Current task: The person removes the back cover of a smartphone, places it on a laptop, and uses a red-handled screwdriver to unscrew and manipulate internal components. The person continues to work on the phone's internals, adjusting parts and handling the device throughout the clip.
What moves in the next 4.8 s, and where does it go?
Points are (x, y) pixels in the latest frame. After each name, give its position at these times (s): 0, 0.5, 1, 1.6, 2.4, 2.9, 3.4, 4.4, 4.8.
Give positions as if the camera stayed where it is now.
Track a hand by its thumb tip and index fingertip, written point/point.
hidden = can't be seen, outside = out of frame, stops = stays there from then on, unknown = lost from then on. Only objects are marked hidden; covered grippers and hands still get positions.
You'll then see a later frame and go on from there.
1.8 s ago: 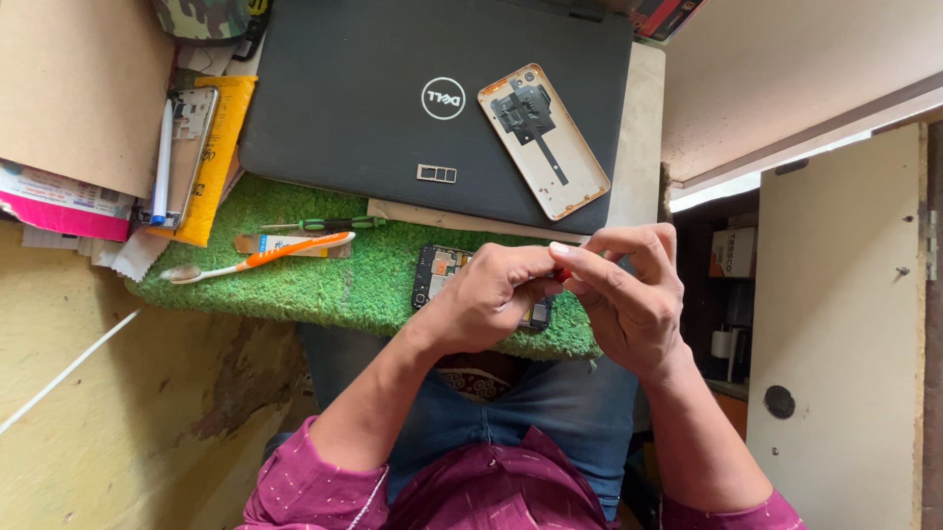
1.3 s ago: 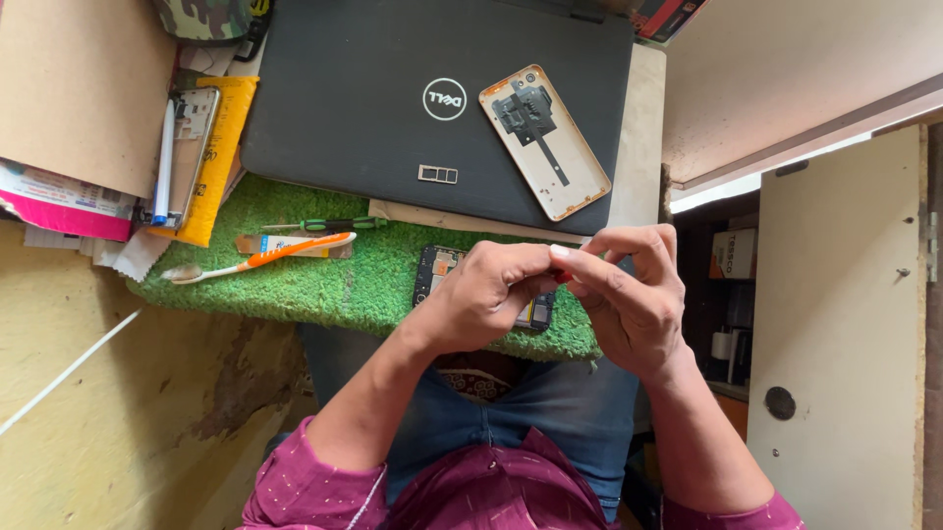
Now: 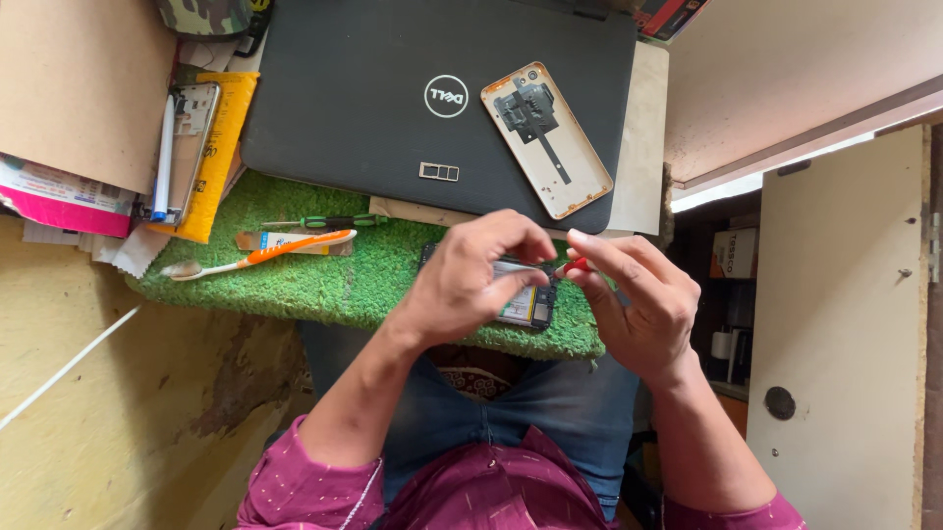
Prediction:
red-handled screwdriver: (573, 265) (577, 263) (585, 262) (613, 259) (618, 265) (602, 256) (584, 255) (566, 254) (572, 246)
left hand: (540, 275)/(546, 251) (524, 285)/(518, 259) (536, 292)/(522, 279) (545, 280)/(537, 272) (551, 204)/(560, 179) (531, 249)/(515, 241) (512, 325)/(528, 247) (541, 311)/(536, 243) (549, 259)/(563, 235)
right hand: (571, 266)/(576, 227) (574, 265)/(579, 224) (581, 260)/(590, 230) (621, 255)/(641, 226) (615, 262)/(636, 236) (597, 254)/(618, 221) (573, 254)/(592, 223) (545, 271)/(572, 225) (578, 241)/(575, 214)

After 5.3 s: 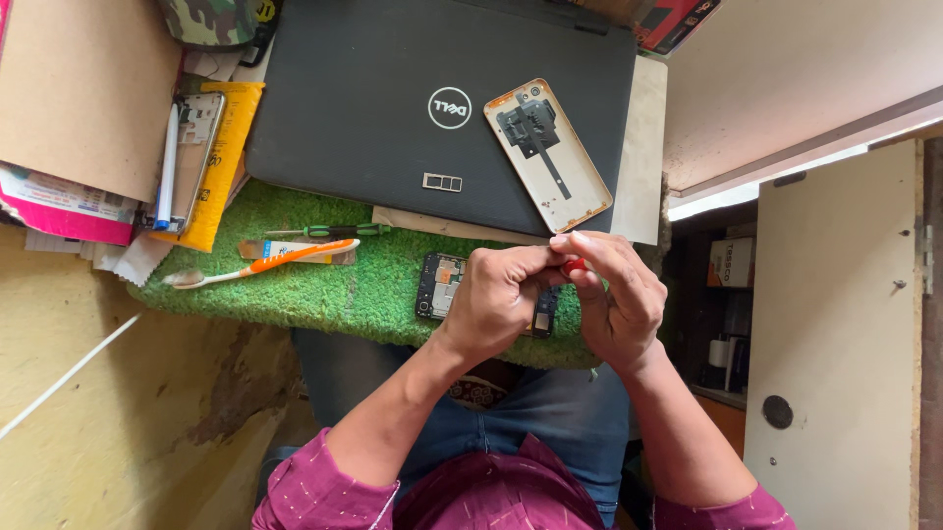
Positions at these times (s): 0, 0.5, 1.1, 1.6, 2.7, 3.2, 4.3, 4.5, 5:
red-handled screwdriver: (573, 266) (577, 263) (573, 266) (585, 262) (570, 258) (555, 272) (551, 273) (551, 273) (561, 270)
left hand: (539, 275)/(575, 254) (565, 275)/(578, 252) (490, 329)/(505, 271) (491, 328)/(509, 266) (486, 348)/(503, 256) (488, 340)/(498, 265) (492, 347)/(503, 269) stops
right hand: (571, 262)/(575, 233) (567, 260)/(579, 233) (559, 265)/(574, 237) (563, 266)/(586, 231) (556, 261)/(578, 223) (551, 266)/(552, 247) (588, 268)/(566, 270) (572, 267)/(563, 255) (549, 274)/(561, 254)

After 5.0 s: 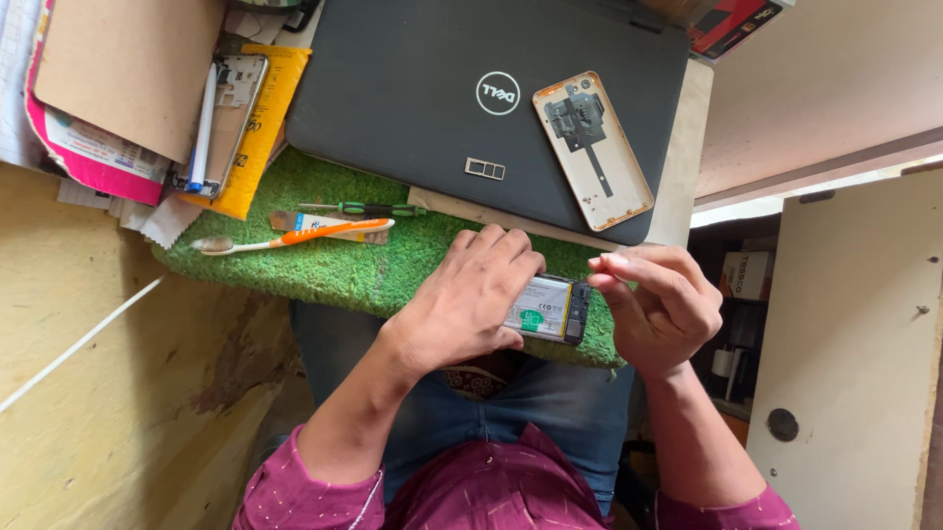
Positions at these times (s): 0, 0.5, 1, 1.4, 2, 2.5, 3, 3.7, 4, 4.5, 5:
red-handled screwdriver: (607, 271) (616, 276) (618, 272) (617, 266) (616, 273) (624, 267) (612, 278) (616, 280) (626, 278) (643, 274) (667, 280)
left hand: (519, 342)/(538, 264) (517, 339)/(537, 260) (516, 341)/(537, 260) (516, 342)/(537, 263) (517, 347)/(538, 264) (515, 347)/(535, 267) (516, 349)/(538, 267) (568, 298)/(567, 275) (572, 291)/(570, 282) (577, 289)/(574, 280) (587, 289)/(582, 287)
right hand: (592, 274)/(610, 255) (600, 277)/(623, 257) (601, 272)/(634, 248) (626, 261)/(632, 230) (624, 268)/(632, 235) (632, 267)/(642, 235) (617, 277)/(618, 251) (613, 285)/(629, 255) (633, 277)/(639, 246) (641, 272)/(658, 246) (671, 276)/(694, 255)

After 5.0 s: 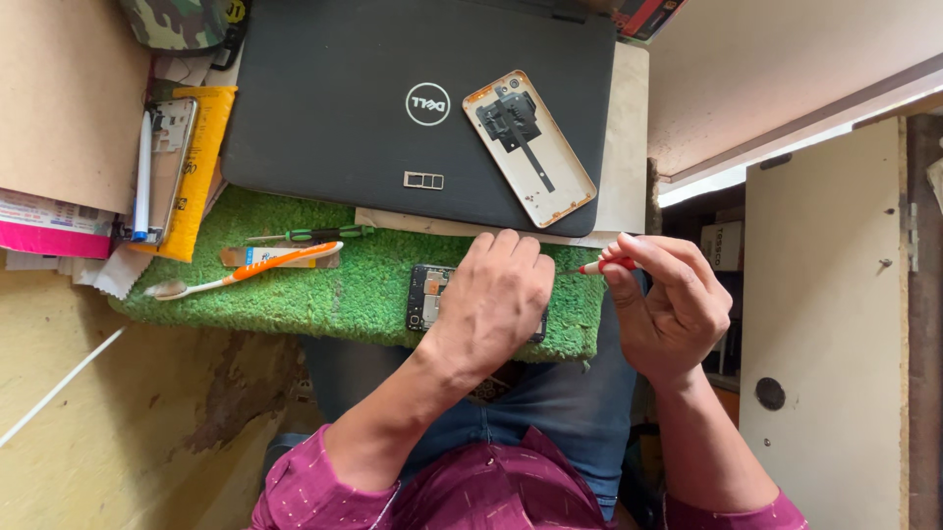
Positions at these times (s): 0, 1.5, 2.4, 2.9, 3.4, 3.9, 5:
red-handled screwdriver: (604, 265) (704, 270) (635, 284) (628, 336) (633, 313) (507, 275) (495, 276)
orange and white toothbrush: (246, 271) (246, 271) (246, 271) (246, 271) (246, 271) (246, 271) (272, 245)
flat metal strip with blue and yellow label: (280, 256) (280, 256) (280, 256) (280, 256) (280, 256) (280, 256) (301, 241)
left hand: (538, 282)/(533, 281) (536, 211)/(533, 209) (502, 356)/(515, 275) (510, 341)/(522, 276) (501, 347)/(519, 271) (401, 229)/(400, 231) (293, 240)/(280, 231)
right hand: (608, 261)/(624, 238) (661, 277)/(682, 244) (619, 281)/(655, 244) (590, 332)/(653, 298) (596, 312)/(670, 264) (520, 273)/(521, 245) (504, 263)/(505, 248)

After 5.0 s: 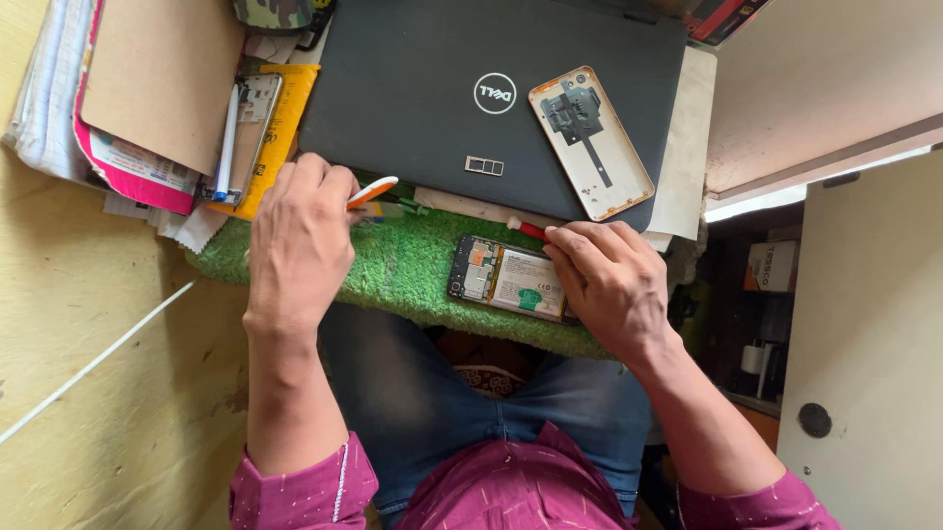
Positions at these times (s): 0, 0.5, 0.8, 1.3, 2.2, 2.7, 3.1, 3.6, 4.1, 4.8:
opened smartphone with exposed battery: (517, 280) (517, 281) (518, 281) (522, 280) (518, 284) (524, 288) (548, 299) stops
orange and white toothbrush: (336, 211) (322, 197) stops
small thin metal pry blade: hidden hidden hidden hidden (600, 264) (602, 254) (584, 257) (585, 261) (579, 261) (588, 264)
left hand: (356, 207)/(345, 198) (349, 217)/(333, 215) (352, 225)/(344, 208) (448, 258)/(451, 256) (542, 329)/(552, 246) (549, 277)/(529, 237) (570, 270)/(558, 221) (573, 278)/(561, 224) (573, 274)/(562, 220) (572, 280)/(565, 227)
right hand: (551, 248)/(554, 232) (548, 251)/(553, 233) (549, 251)/(552, 233) (592, 249)/(589, 228) (600, 270)/(602, 257) (605, 264)/(604, 243) (598, 268)/(598, 253) (600, 273)/(601, 255) (590, 272)/(594, 259) (599, 272)/(601, 259)

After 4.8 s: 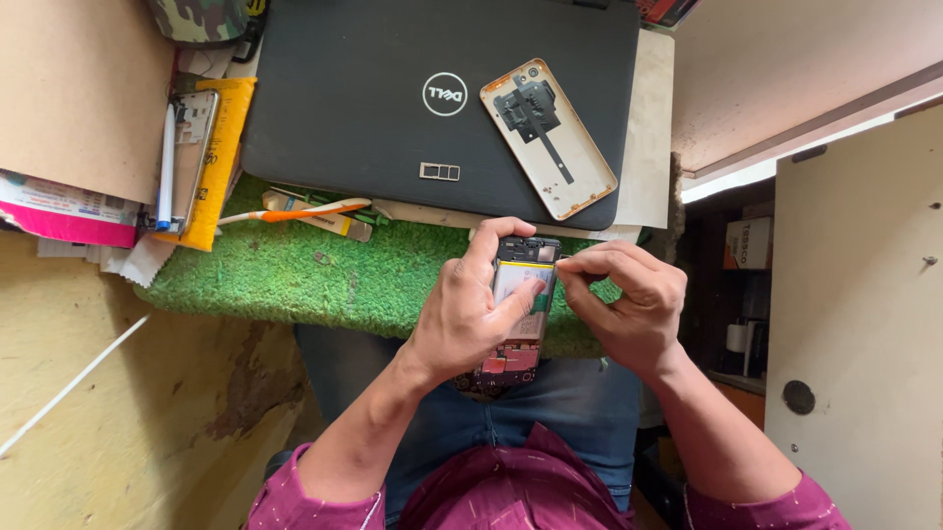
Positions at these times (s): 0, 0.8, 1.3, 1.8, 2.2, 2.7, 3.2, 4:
small thin metal pry blade: (554, 265) (542, 275) (539, 275) (543, 275) (538, 274) (541, 277) (537, 277) (588, 248)
left hand: (538, 284)/(527, 229) (537, 291)/(536, 233) (538, 286)/(535, 231) (539, 287)/(537, 232) (535, 285)/(531, 231) (527, 271)/(535, 234) (527, 272)/(534, 236) (548, 282)/(543, 253)
right hand: (566, 272)/(566, 260) (553, 286)/(555, 273) (551, 283)/(558, 272) (551, 288)/(556, 273) (546, 290)/(548, 275) (552, 281)/(558, 273) (547, 287)/(553, 281) (603, 249)/(598, 242)

